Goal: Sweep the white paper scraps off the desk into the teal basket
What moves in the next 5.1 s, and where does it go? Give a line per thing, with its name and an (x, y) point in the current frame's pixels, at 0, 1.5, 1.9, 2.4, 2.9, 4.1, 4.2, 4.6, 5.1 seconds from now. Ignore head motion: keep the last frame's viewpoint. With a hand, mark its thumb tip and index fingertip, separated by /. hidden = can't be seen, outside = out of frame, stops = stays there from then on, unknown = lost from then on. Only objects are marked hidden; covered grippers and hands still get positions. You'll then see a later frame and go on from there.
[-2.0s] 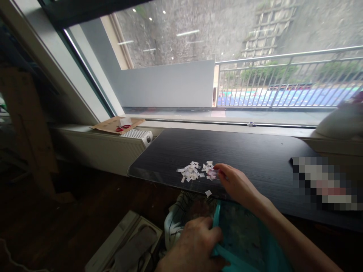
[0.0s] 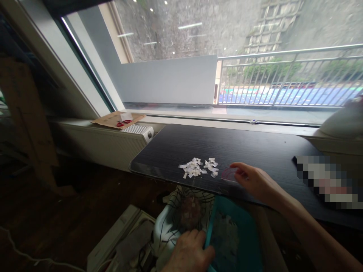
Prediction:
teal plastic basket: (233, 238) (228, 250) stops
translucent purple protractor: (230, 175) (244, 174) stops
left hand: (207, 259)/(205, 256) (176, 265)/(187, 245) (175, 263)/(187, 246) (177, 262)/(189, 249) (177, 265)/(189, 250) (178, 263)/(189, 250) (179, 263)/(189, 250) (179, 263)/(189, 250) (190, 265)/(197, 245)
right hand: (237, 174)/(230, 168) (197, 207)/(196, 211) (217, 214)/(215, 219) (229, 222)/(229, 228) (192, 219)/(189, 219) (198, 212)/(197, 219) (199, 213)/(197, 220) (204, 211)/(198, 216) (228, 215)/(224, 217)

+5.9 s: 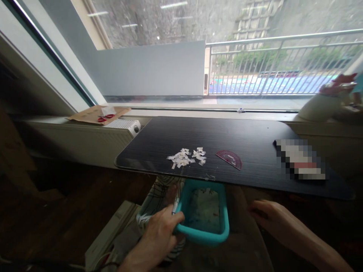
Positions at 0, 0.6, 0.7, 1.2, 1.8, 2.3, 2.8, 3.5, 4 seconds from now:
teal plastic basket: (204, 212) (206, 209) (206, 208) (208, 207) (222, 211) (229, 213) stops
translucent purple protractor: (229, 159) (225, 156) (225, 155) (208, 163) (208, 161) (208, 165) (207, 165) (215, 160) (206, 159)
pale bin with striped liner: (160, 206) (158, 199) (159, 199) (161, 199) (174, 201) (180, 201) stops
left hand: (174, 230)/(181, 228) (181, 230)/(180, 224) (181, 229)/(181, 224) (185, 231)/(180, 224) (195, 228)/(192, 227) (203, 230)/(199, 228) (204, 230)/(199, 229) (205, 230)/(200, 229) (207, 238)/(203, 229)
right hand: (253, 210)/(248, 215) (228, 159)/(229, 152) (228, 159)/(230, 153) (215, 163)/(209, 161) (212, 162)/(207, 159) (212, 164)/(207, 162) (213, 164)/(207, 162) (218, 160)/(213, 160) (210, 162)/(205, 160)

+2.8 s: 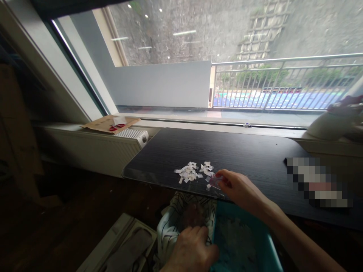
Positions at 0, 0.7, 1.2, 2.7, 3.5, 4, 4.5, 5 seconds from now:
teal plastic basket: (242, 240) (242, 241) (245, 241) (237, 237) (228, 234) (226, 233) (229, 234) (227, 232)
translucent purple protractor: (216, 181) (224, 176) (215, 175) (227, 175) (224, 176) (233, 180) (244, 202) (215, 173)
pale bin with striped liner: (187, 221) (187, 221) (189, 220) (183, 217) (174, 216) stops
left hand: (212, 258)/(207, 256) (213, 258)/(208, 257) (216, 269)/(212, 256) outside/(204, 251) (203, 269)/(197, 248) (197, 261)/(195, 249) (201, 260)/(198, 247) (201, 265)/(194, 249)
right hand: (222, 181)/(216, 178) (228, 177)/(222, 176) (219, 179)/(214, 176) (230, 175)/(225, 173) (226, 175)/(222, 175) (241, 182)/(235, 181) (250, 198)/(247, 202) (217, 173)/(216, 175)

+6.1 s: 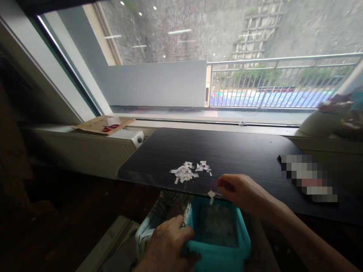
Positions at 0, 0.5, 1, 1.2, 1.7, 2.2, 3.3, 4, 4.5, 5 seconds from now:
translucent purple protractor: (218, 187) (215, 171) (208, 168) (212, 173) (213, 168) (210, 174) (217, 177) (217, 179) (218, 186) (214, 182)
right hand: (222, 190)/(222, 194) (219, 171)/(219, 175) (211, 169)/(210, 170) (214, 174)/(215, 176) (216, 168)/(216, 170) (212, 173)/(213, 176) (218, 176)/(218, 179) (220, 178)/(220, 181) (223, 184)/(224, 187) (218, 185)/(217, 187)

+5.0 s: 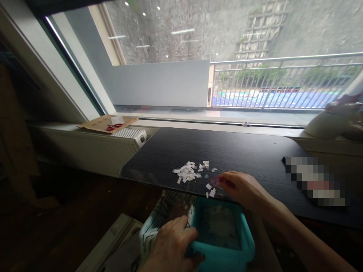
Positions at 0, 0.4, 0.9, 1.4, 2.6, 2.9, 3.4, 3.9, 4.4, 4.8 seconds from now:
teal plastic basket: (222, 230) (222, 230) (221, 229) (222, 230) (237, 237) (240, 236) (242, 238) (236, 235) stops
translucent purple protractor: (217, 182) (220, 192) (216, 194) (211, 194) (205, 174) (211, 174) (207, 183) (204, 185) (223, 170) (221, 171)
pale bin with striped liner: (168, 216) (168, 217) (168, 216) (168, 216) (182, 219) (184, 219) (186, 220) (182, 217) stops
left hand: (195, 257)/(191, 247) (195, 256)/(192, 246) (194, 254)/(191, 246) (195, 259)/(190, 245) (208, 264)/(205, 254) (211, 258)/(206, 255) (211, 262)/(207, 256) outside/(207, 251) (208, 260)/(205, 252) (207, 253)/(203, 251)
right hand: (221, 185)/(220, 187) (226, 193)/(225, 197) (222, 194)/(220, 197) (217, 195)/(215, 199) (210, 175)/(210, 179) (215, 177)/(214, 179) (211, 183)/(210, 185) (208, 187)/(207, 191) (226, 172)/(224, 173) (225, 171)/(225, 175)

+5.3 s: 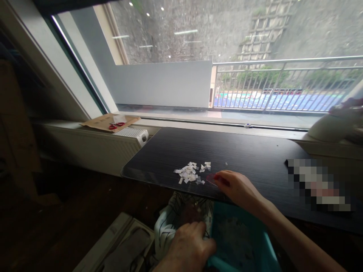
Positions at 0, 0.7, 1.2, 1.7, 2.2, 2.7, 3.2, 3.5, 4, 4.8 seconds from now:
teal plastic basket: (239, 240) (236, 238) (235, 237) (231, 235) stops
translucent purple protractor: (213, 180) (232, 162) (211, 187) (214, 162) (219, 164) (234, 175) (229, 175) (204, 172) (200, 169) (204, 170)
pale bin with striped liner: (184, 219) (181, 218) (182, 218) (179, 217) stops
left hand: outside/(206, 254) (206, 253)/(201, 252) outside/(206, 250) (206, 262)/(201, 248) (203, 260)/(200, 249) (205, 268)/(199, 249) (203, 271)/(199, 250) stops
right hand: (216, 181)/(215, 184) (235, 163)/(233, 164) (215, 190)/(214, 195) (216, 162)/(218, 167) (224, 165)/(226, 172) (235, 174)/(240, 182) (228, 175)/(234, 182) (206, 172)/(211, 179) (205, 170)/(210, 177) (205, 172)/(211, 180)

